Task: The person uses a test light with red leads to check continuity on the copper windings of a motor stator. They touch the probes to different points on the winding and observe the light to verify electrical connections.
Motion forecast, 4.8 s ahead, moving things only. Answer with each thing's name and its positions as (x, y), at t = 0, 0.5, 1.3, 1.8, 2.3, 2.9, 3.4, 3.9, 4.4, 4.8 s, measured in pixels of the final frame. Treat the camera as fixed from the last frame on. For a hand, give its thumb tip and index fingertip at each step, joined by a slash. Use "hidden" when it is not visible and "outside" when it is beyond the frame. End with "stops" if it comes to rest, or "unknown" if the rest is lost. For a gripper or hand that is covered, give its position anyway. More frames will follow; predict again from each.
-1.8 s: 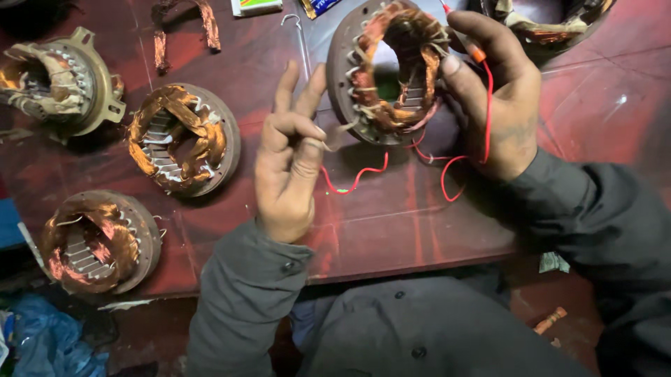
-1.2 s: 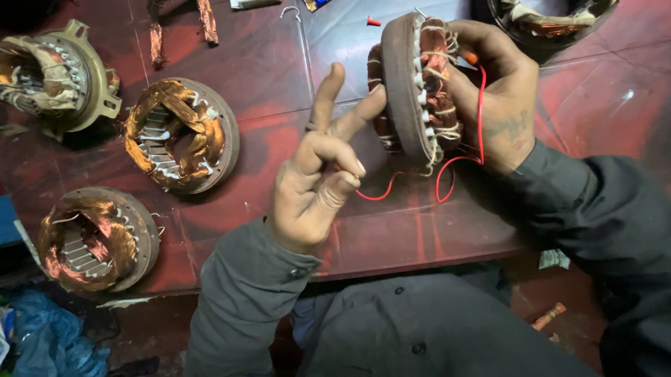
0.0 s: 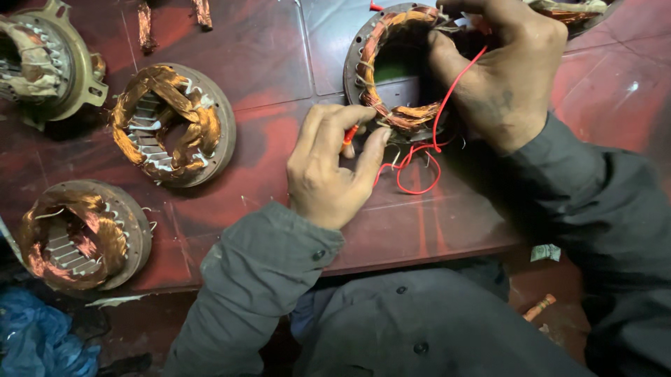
clear test light with orange cap and red lead: (477, 23) (476, 27) (474, 30) (479, 41) (478, 42) (552, 48) (557, 48) (555, 47) (546, 75) (536, 79)
orange test probe on red lead: (349, 136) (339, 133) hidden hidden hidden hidden hidden (354, 177) (345, 125) (339, 128)
left hand: (382, 132)/(369, 112) (367, 122)/(357, 120) (385, 134)/(379, 125) (381, 142)/(389, 121) (384, 141)/(389, 119) (367, 132)/(377, 108) (357, 142)/(382, 126) (376, 157)/(376, 122) (377, 127)/(368, 102) (370, 130)/(366, 114)
right hand: (448, 41)/(455, 9) (440, 45)/(453, 15) (439, 45)/(453, 14) (448, 51)/(453, 22) (451, 55)/(454, 26) (555, 45)/(545, 36) (556, 51)/(551, 34) (550, 51)/(555, 35) (530, 60)/(544, 46) (518, 68)/(538, 58)

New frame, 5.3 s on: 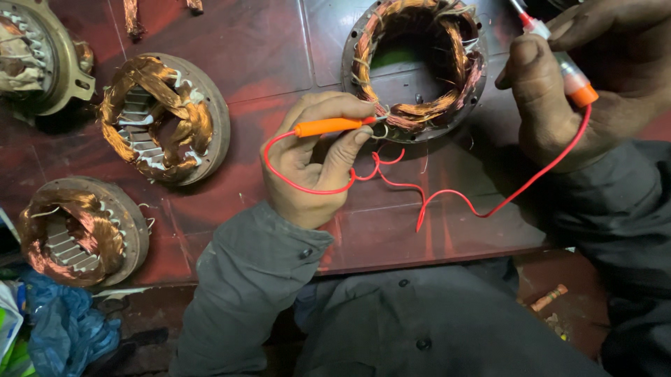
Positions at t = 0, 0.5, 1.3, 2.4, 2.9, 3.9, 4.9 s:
clear test light with orange cap and red lead: (564, 67) (565, 67) (560, 70) (549, 105) (572, 130) (565, 125) (554, 112)
orange test probe on red lead: (330, 126) (318, 119) (333, 129) (320, 124) (340, 146) (351, 183) (356, 190)
left hand: (365, 127)/(362, 113) (356, 121)/(352, 108) (371, 129)/(361, 108) (356, 124)/(351, 112) (382, 140)/(371, 118) (386, 137)/(371, 144) (384, 142)/(372, 153)
right hand: (534, 54)/(565, 45) (535, 64)/(567, 46) (527, 56)/(562, 44) (528, 85)/(548, 63) (525, 111)/(558, 102) (520, 108)/(553, 100) (513, 91)/(545, 87)

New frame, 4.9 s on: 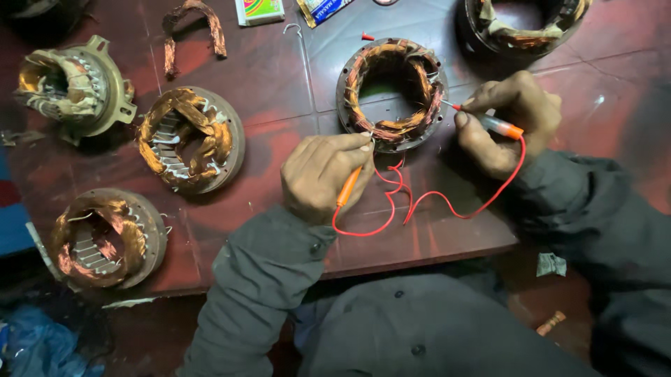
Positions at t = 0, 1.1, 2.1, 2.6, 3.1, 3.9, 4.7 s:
orange test probe on red lead: (349, 185) (348, 185) (323, 134) (340, 169) (348, 176) stops
left hand: (369, 148)/(361, 152) (367, 147)/(356, 155) (361, 103)/(343, 102) (378, 137)/(359, 139) (384, 145)/(365, 148) stops
right hand: (461, 110)/(484, 106) (461, 103)/(466, 93) (460, 105)/(479, 103) (463, 104)/(482, 98) (461, 104)/(483, 99) (461, 104)/(480, 102) (465, 108)/(483, 108)

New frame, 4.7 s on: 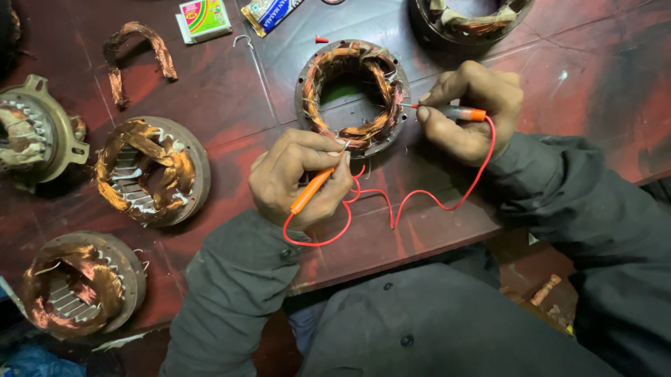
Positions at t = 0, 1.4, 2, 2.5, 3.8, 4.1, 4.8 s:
clear test light with orange cap and red lead: (457, 112) (461, 115) (460, 117) (461, 117) (463, 133) (464, 134) (461, 140)
orange test probe on red lead: (313, 188) (308, 203) (310, 196) (308, 196) (299, 191) (303, 192) (313, 199)
left hand: (347, 151)/(326, 158) (335, 162)/(321, 171) (337, 162)/(321, 166) (335, 159)/(318, 163) (333, 162)/(317, 162) (334, 164)/(318, 164) (348, 172)/(333, 170)
right hand: (424, 103)/(442, 100) (429, 106)/(446, 104) (429, 108)/(447, 105) (428, 110)/(448, 108) (429, 132)/(441, 123) (428, 133)/(441, 124) (426, 148)/(435, 139)

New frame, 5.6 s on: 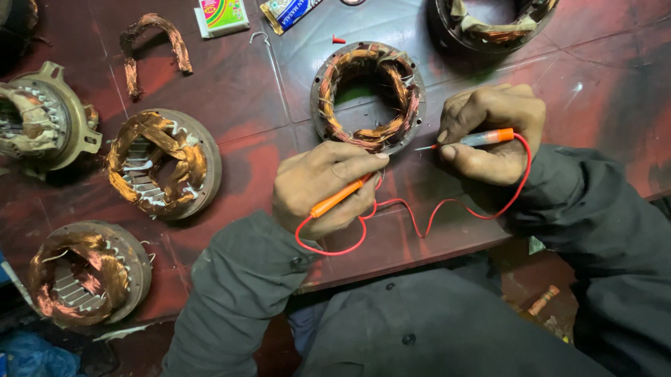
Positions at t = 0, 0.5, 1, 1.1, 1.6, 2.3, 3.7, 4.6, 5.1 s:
orange test probe on red lead: (339, 197) (339, 203) (337, 202) (333, 201) (304, 167) (295, 153) (299, 157) stops
left hand: (376, 172)/(381, 155) (377, 179)/(387, 161) (374, 178)/(384, 162) (374, 176)/(380, 160) (353, 148)/(352, 134) (343, 140)/(344, 128) (352, 147)/(352, 133) stops
right hand: (445, 146)/(456, 138) (445, 145)/(457, 138) (445, 147)/(456, 140) (446, 147)/(457, 140) (446, 146)/(456, 138) (452, 136)/(438, 126) (437, 151)/(436, 140) (435, 157)/(436, 146) (438, 158)/(440, 148)

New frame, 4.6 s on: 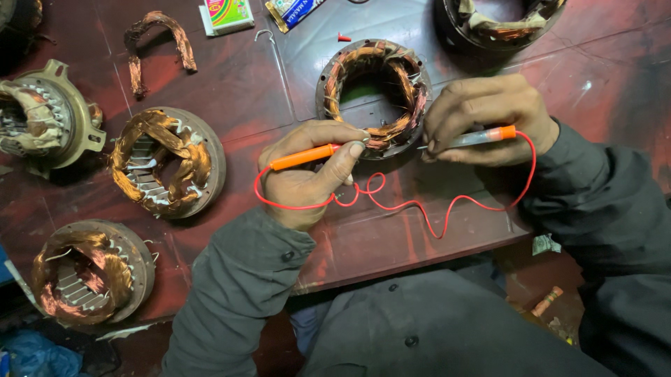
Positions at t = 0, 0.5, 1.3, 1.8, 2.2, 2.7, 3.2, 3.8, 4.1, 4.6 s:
clear test light with orange cap and red lead: (478, 137) (482, 136) (486, 135) (505, 126) (506, 105) (501, 112) (477, 150) (448, 120) (435, 107) (435, 119)
orange test probe on red lead: (304, 157) (304, 158) (302, 157) (264, 151) (289, 155) (287, 148) (291, 131) (295, 157) (297, 172) (301, 198)
left hand: (357, 145)/(357, 133) (357, 147)/(357, 136) (356, 146)/(356, 134) (317, 130)/(309, 114) (330, 130)/(313, 121) (321, 124)/(310, 116) (299, 124)/(298, 98) (304, 162)/(310, 120) (302, 177)/(307, 140) (258, 147)/(242, 133)
right hand: (438, 157)/(439, 145) (441, 158)/(443, 147) (443, 156)/(451, 147) (453, 148)/(461, 135) (440, 105)/(448, 90) (481, 91)/(472, 74) (463, 135)/(455, 118) (456, 141)/(438, 79) (457, 122)/(432, 62) (454, 109)/(433, 74)

